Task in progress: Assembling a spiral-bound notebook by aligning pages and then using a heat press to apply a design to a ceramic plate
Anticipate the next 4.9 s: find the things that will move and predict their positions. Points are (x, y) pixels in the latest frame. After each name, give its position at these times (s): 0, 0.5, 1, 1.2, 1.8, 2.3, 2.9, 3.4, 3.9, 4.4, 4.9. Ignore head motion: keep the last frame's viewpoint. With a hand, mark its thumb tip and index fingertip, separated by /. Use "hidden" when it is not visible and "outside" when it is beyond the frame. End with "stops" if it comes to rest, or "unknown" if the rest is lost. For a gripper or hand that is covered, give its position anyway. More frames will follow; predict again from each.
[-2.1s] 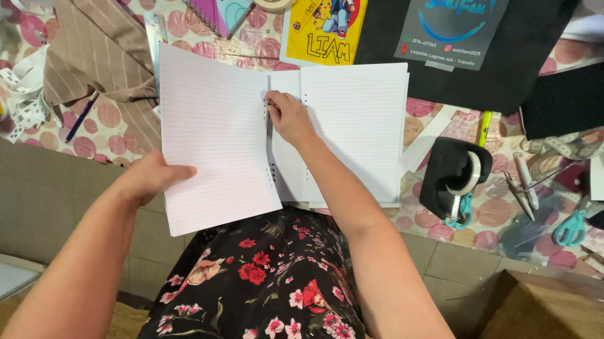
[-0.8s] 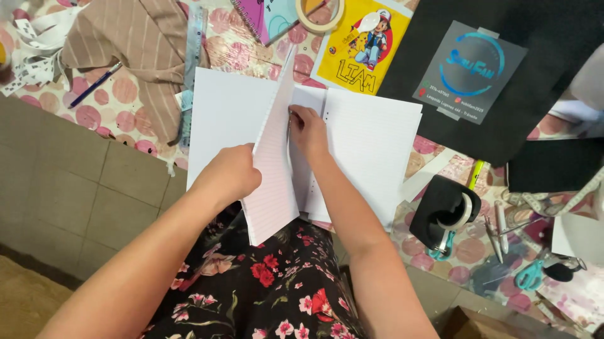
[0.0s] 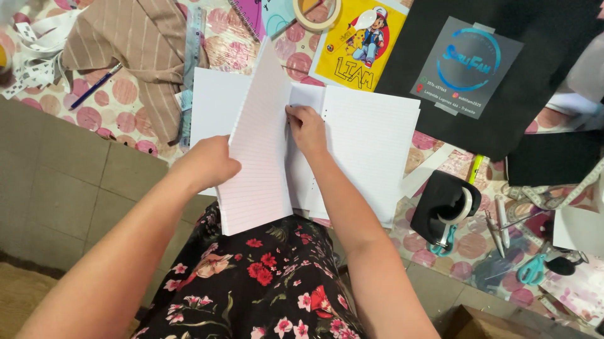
stack of punched lined pages: (259, 151) (276, 157) (308, 131) (306, 129) (245, 141) (265, 150) (251, 137) (254, 136) (296, 120) (260, 137) (239, 143)
left hand: (234, 164)/(232, 153) (259, 168)/(257, 151) (289, 177)/(280, 150) (288, 170)/(281, 151) (220, 159)/(222, 152) (241, 162)/(244, 155) (232, 161)/(229, 155) (235, 158)/(233, 145) (289, 169)/(300, 136) (251, 164)/(257, 124) (216, 166)/(216, 134)
right hand: (291, 114)/(287, 108) (295, 114)/(292, 111) (297, 113)/(291, 115) (304, 111)/(297, 114) (296, 112)/(295, 104) (297, 110)/(294, 103) (297, 111)/(295, 104) (296, 110)/(293, 102) (297, 112)/(297, 107) (300, 117)/(303, 111) (297, 113)/(294, 105)

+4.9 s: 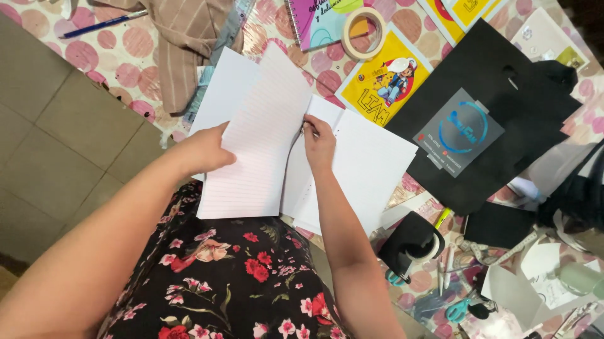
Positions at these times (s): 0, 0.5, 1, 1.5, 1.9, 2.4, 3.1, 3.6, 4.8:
stack of punched lined pages: (257, 141) (257, 135) (252, 133) (250, 133) (252, 131) (244, 135) (246, 136) (254, 135) (263, 138)
left hand: (231, 159)/(234, 125) (231, 157)/(224, 123) (228, 154)/(222, 130) (227, 154)/(222, 130) (230, 156)/(225, 130) (218, 153)/(211, 129) (223, 155)/(217, 126) (233, 157)/(221, 127) (226, 194)/(221, 175)
right hand: (308, 125)/(308, 116) (306, 126)/(305, 119) (296, 132)/(304, 119) (294, 134)/(303, 117) (295, 130)/(308, 112) (303, 126)/(309, 112) (301, 134)/(308, 117) (266, 199)/(264, 195) (269, 191)/(271, 191)

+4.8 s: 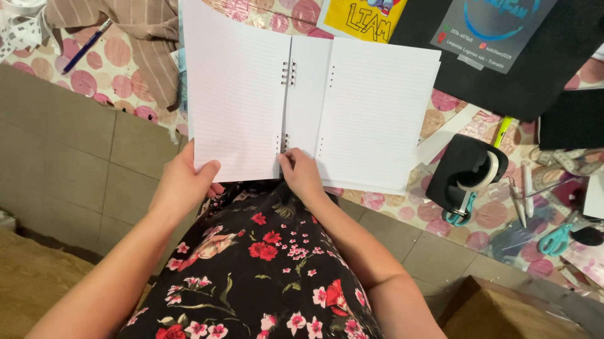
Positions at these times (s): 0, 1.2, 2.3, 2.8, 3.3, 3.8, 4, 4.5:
stack of punched lined pages: (237, 97) (257, 101) (239, 98) (236, 100) (244, 101) (245, 100) (243, 100) (248, 101)
left hand: (216, 164)/(211, 148) (246, 178)/(234, 148) (227, 172)/(209, 147) (211, 165)/(193, 133) (224, 173)/(207, 136) stops
right hand: (279, 155)/(284, 155) (285, 152)/(292, 139) (286, 151)/(281, 144) (287, 152)/(281, 143) (287, 151)/(282, 141) (288, 151)/(282, 140) (288, 152)/(283, 141) (288, 153)/(289, 138)

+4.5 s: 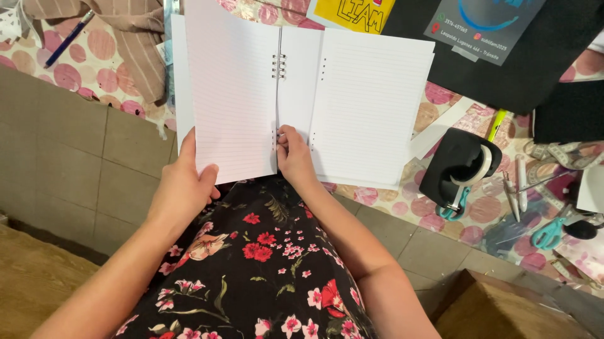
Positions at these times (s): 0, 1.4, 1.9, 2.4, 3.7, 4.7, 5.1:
stack of punched lined pages: (235, 94) (230, 95) (234, 95) (255, 101) (254, 109) (265, 99) (255, 101)
left hand: (213, 170)/(195, 130) (202, 168)/(187, 128) (212, 174)/(195, 133) (239, 181)/(232, 139) (241, 184)/(242, 143) (240, 188)/(244, 144) (235, 182)/(239, 140)
right hand: (280, 148)/(281, 133) (277, 148)/(280, 130) (278, 148)/(281, 134) (277, 148)/(280, 133) (288, 139)/(292, 125) (280, 147)/(284, 130) (284, 146)/(289, 135)

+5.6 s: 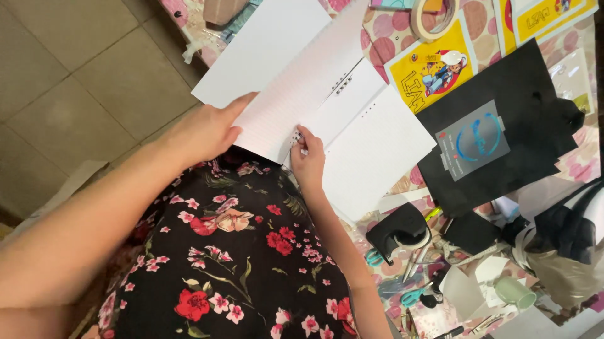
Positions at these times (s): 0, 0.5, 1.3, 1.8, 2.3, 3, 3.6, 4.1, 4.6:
stack of punched lined pages: (297, 87) (294, 84) (292, 81) (277, 71) (280, 67) (274, 71) stops
stack of punched lined pages: (376, 151) (376, 151) (376, 151) (376, 151) (376, 151) (364, 161) (362, 160) (389, 173) (396, 180)
left hand: (238, 134)/(254, 93) (233, 124)/(245, 83) (235, 121)/(245, 80) (215, 105)/(207, 87) (285, 141)/(298, 126) (291, 158)/(305, 127) (338, 155)/(328, 142) (374, 156)/(351, 121) (363, 143)/(380, 144)
right hand: (298, 145)/(302, 128) (293, 145)/(302, 129) (294, 146)/(301, 128) (293, 147)/(304, 130) (292, 146)/(309, 132) (377, 185)/(386, 187) (376, 182)/(387, 192) (399, 207)/(413, 204) (393, 194)/(418, 191)

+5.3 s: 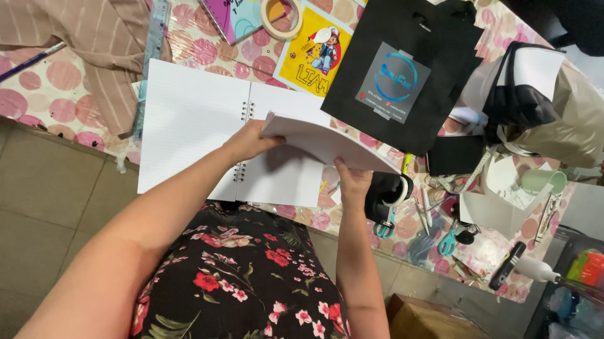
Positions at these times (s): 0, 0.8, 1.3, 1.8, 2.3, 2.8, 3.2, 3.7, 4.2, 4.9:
stack of punched lined pages: (326, 148) (327, 149) (303, 177) (323, 152) (328, 156) (331, 149) (330, 161) (348, 150) (250, 136) (321, 130)
left hand: (283, 142)/(286, 133) (282, 150)/(287, 134) (275, 155)/(292, 143) (283, 153)/(285, 148) (289, 147)/(291, 139) (291, 145)/(291, 138) (304, 163)/(308, 144) (311, 108)/(316, 88) (283, 43)/(297, 24) (263, 48)/(266, 22)
right hand: (336, 162)/(348, 151) (333, 167)/(344, 155) (339, 171)/(341, 160) (345, 168)/(344, 164) (342, 166)/(351, 158) (339, 161)/(344, 157) (354, 170)/(368, 157) (349, 179)/(380, 155) (266, 196)/(236, 166) (345, 167)/(370, 139)

